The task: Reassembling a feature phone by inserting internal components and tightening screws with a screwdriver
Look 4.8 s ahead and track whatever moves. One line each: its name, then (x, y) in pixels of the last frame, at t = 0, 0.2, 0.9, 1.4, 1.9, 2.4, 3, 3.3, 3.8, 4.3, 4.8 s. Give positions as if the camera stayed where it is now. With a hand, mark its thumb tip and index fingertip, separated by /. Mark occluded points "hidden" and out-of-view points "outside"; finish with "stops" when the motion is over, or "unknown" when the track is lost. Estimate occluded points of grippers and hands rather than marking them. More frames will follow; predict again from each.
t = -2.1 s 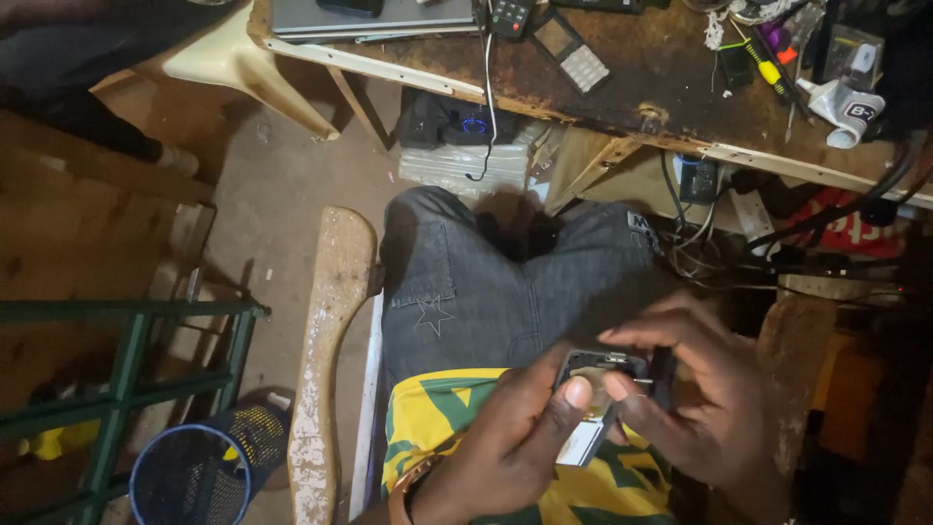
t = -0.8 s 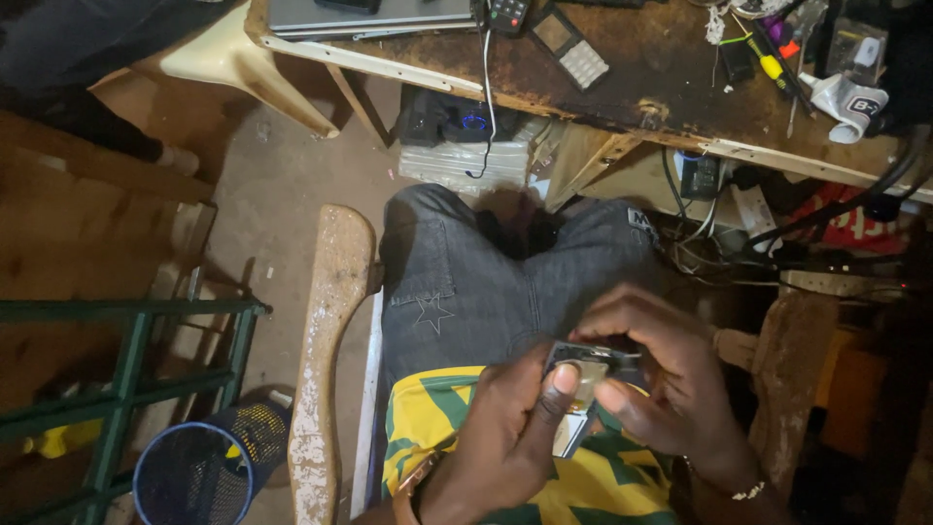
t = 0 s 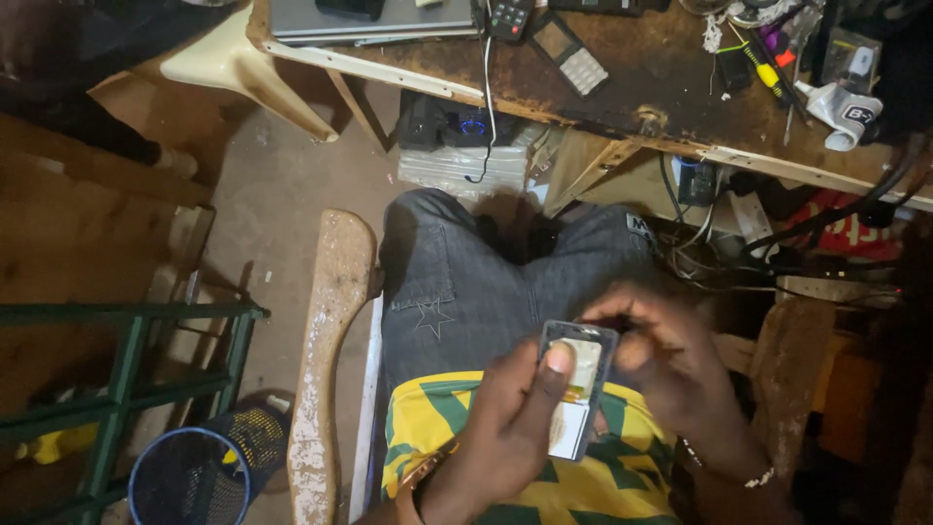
black feature phone body: (574, 391) (572, 383) (583, 398) (571, 387) (525, 352) (527, 343) (538, 357) (538, 361) (542, 369) (548, 373) (544, 377)
left hand: (564, 354)/(586, 383) (566, 354)/(596, 345) (573, 366)/(557, 413) (563, 346)/(573, 375) (514, 313)/(538, 294) (461, 310)/(543, 276) (467, 324)/(555, 285) (469, 329)/(553, 289) (478, 330)/(563, 300) (483, 335)/(566, 306) (476, 339)/(562, 303)
right hand: (623, 344)/(588, 322) (601, 351)/(597, 362) (596, 360)/(587, 377) (585, 343)/(572, 355) (764, 136)/(739, 131) (554, 429)/(553, 347) (555, 439)/(557, 373) (550, 444)/(553, 385) (557, 452)/(549, 412) (546, 461)/(538, 407) (553, 473)/(547, 388)

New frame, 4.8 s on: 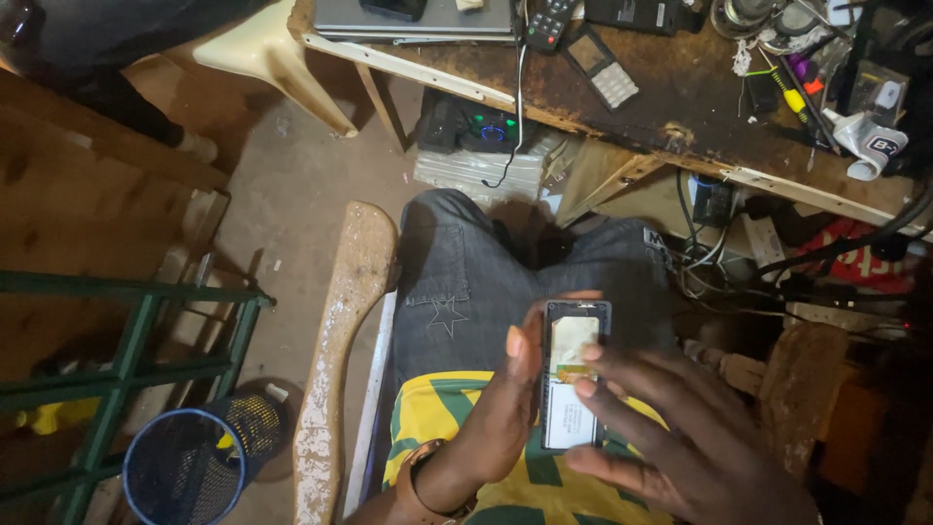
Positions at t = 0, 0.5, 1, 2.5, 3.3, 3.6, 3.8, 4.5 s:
black feature phone body: (574, 375) (574, 395) (575, 410) (578, 390) (585, 400) (554, 348) (533, 336) (485, 321)
phone front cover with keypad: (601, 69) (601, 69) (601, 69) (601, 69) (601, 69) (601, 69) (601, 69) (623, 72)
left hand: (512, 332)/(594, 304) (492, 349)/(604, 321) (479, 378)/(604, 340) (524, 338)/(611, 331) (558, 351)/(619, 330) (549, 314)/(570, 289) (512, 294)/(545, 271) (438, 291)/(488, 256)
right hand: (575, 472)/(578, 386) (589, 495)/(606, 414) (597, 499)/(602, 430) (605, 468)/(592, 404) (690, 368)/(658, 327) (656, 327)/(645, 299) (648, 260)/(643, 242) (610, 103)/(632, 78)

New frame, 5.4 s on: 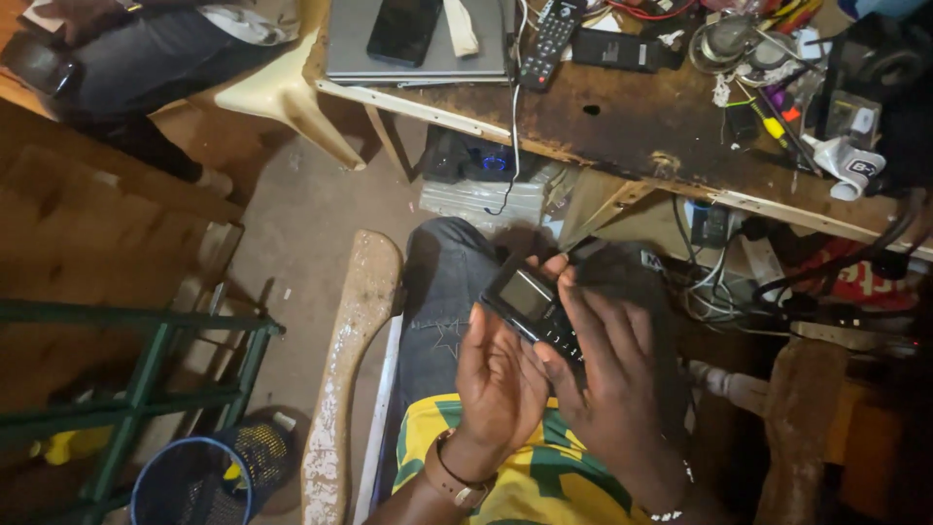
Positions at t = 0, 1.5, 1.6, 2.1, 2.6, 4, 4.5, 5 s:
black feature phone body: (536, 319) (550, 370) (551, 367) (586, 392) (574, 384) (533, 323) (537, 360) (528, 356)
phone front cover with keypad: (541, 314) (559, 381) (562, 373) (603, 379) (588, 376) hidden hidden hidden
left hand: (476, 307)/(532, 260) (519, 326)/(524, 326) (519, 312)/(540, 308) (567, 391)/(577, 365) (551, 388)/(571, 366) (504, 300)/(516, 258) (548, 312)/(563, 302) (539, 304)/(558, 302)
right hand: (548, 350)/(565, 283) (583, 385)/(569, 386) (589, 373)/(582, 394) (603, 430)/(608, 347) (598, 397)/(598, 366) (592, 341)/(570, 401) (556, 361)/(561, 391) (556, 361)/(537, 384)

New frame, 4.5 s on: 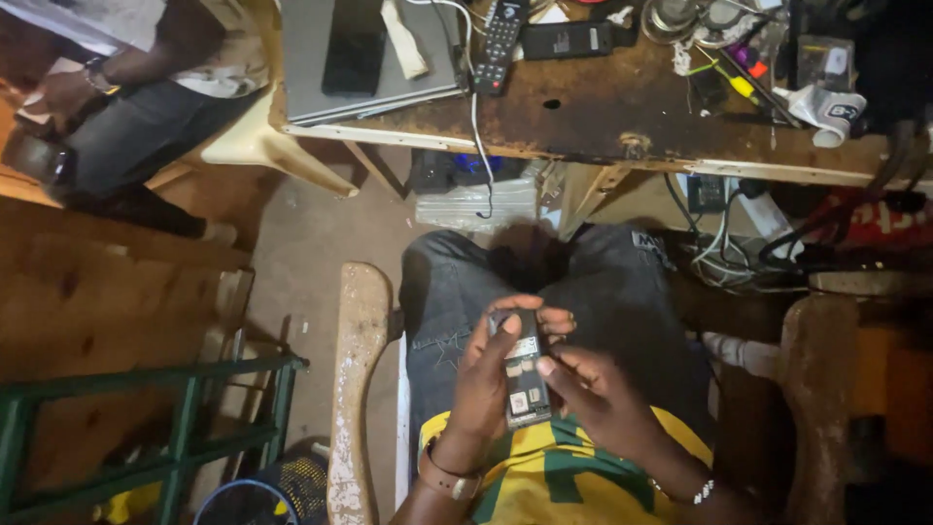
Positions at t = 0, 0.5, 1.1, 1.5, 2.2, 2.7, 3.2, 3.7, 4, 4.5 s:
black feature phone body: (520, 367) (512, 365) (465, 351) (452, 305) (426, 300) (450, 317) (430, 327) (426, 315) (433, 322) (510, 336)
flat black phone battery: (577, 38) (577, 38) (577, 38) (577, 38) (577, 38) (577, 38) (556, 42) (558, 39) (592, 5) (531, 311)
left hand: (519, 320)/(536, 306) (512, 312)/(534, 306) (440, 299)/(456, 294) (416, 273)/(442, 252) (389, 271)/(418, 252) (413, 279)/(442, 266) (387, 288)/(420, 276) (385, 276)/(417, 262) (386, 288)/(430, 266) (467, 289)/(521, 264)
right hand: (541, 364)/(551, 393) (540, 365)/(529, 390) (654, 96)/(652, 84) (610, 22)/outside (555, 67)/(550, 54) (601, 52)/(601, 30) (545, 46)/(600, 46) (557, 29)/(592, 24) outside (548, 302)/(538, 277)

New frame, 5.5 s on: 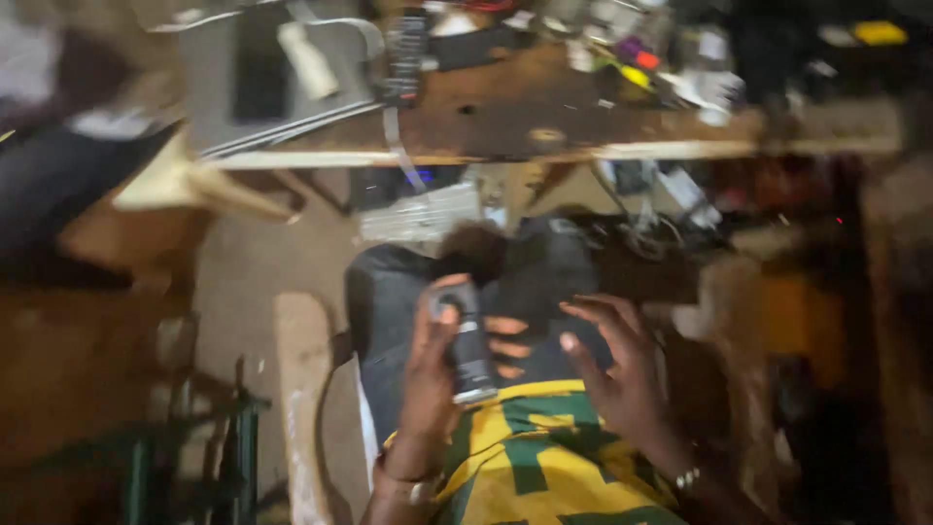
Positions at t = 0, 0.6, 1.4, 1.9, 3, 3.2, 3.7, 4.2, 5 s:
black feature phone body: (465, 344) (514, 333) (521, 256) (532, 242) (547, 221) (551, 221) (567, 210) (614, 151) (616, 137)
flat black phone battery: (469, 354) (522, 347) (530, 263) (542, 244) (570, 228) (574, 230) hidden hidden hidden
black charging cable: hidden hidden (630, 300) (595, 259) (603, 260) (608, 259) (633, 223) (654, 195) (660, 173)
left hand: (453, 312)/(466, 284) (530, 302)/(524, 275) (520, 217)/(539, 230) (539, 197)/(526, 196) (577, 193)/(519, 151) (583, 199)/(532, 154) (615, 193)/(539, 158) (616, 173)/(553, 127) (623, 159)/(626, 175)
right hand: (569, 334)/(562, 309) (676, 361)/(662, 373) (639, 305)/(635, 293) (608, 269)/(603, 255) (608, 270)/(615, 262) (613, 270)/(618, 263) (609, 253)/(617, 227) (657, 157)/(650, 155) (668, 135)/(668, 135)

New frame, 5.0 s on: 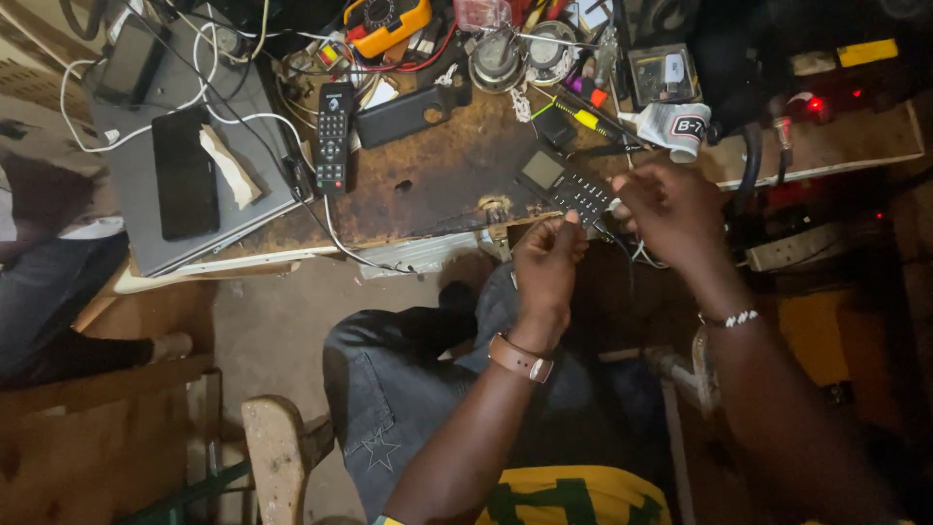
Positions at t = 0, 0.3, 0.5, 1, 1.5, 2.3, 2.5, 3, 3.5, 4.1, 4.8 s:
left hand: (571, 215)/(578, 231) (570, 208)/(573, 236) (570, 206)/(575, 230) (559, 243)/(566, 250) (351, 386)/(354, 376) (364, 381)/(366, 372) (364, 382)/(366, 373) (365, 382)/(368, 370) (367, 380)/(368, 371) (365, 382)/(366, 370) (429, 338)/(425, 320)
right hand: (614, 186)/(617, 180) (687, 236)/(686, 243) (729, 309)/(743, 302) (726, 322)/(735, 309) (724, 331)/(733, 329) (723, 336)/(724, 345) (722, 339)/(724, 347) (724, 339)/(724, 353) (724, 339)/(726, 340) (724, 342)/(718, 350) (602, 254)/(631, 189)

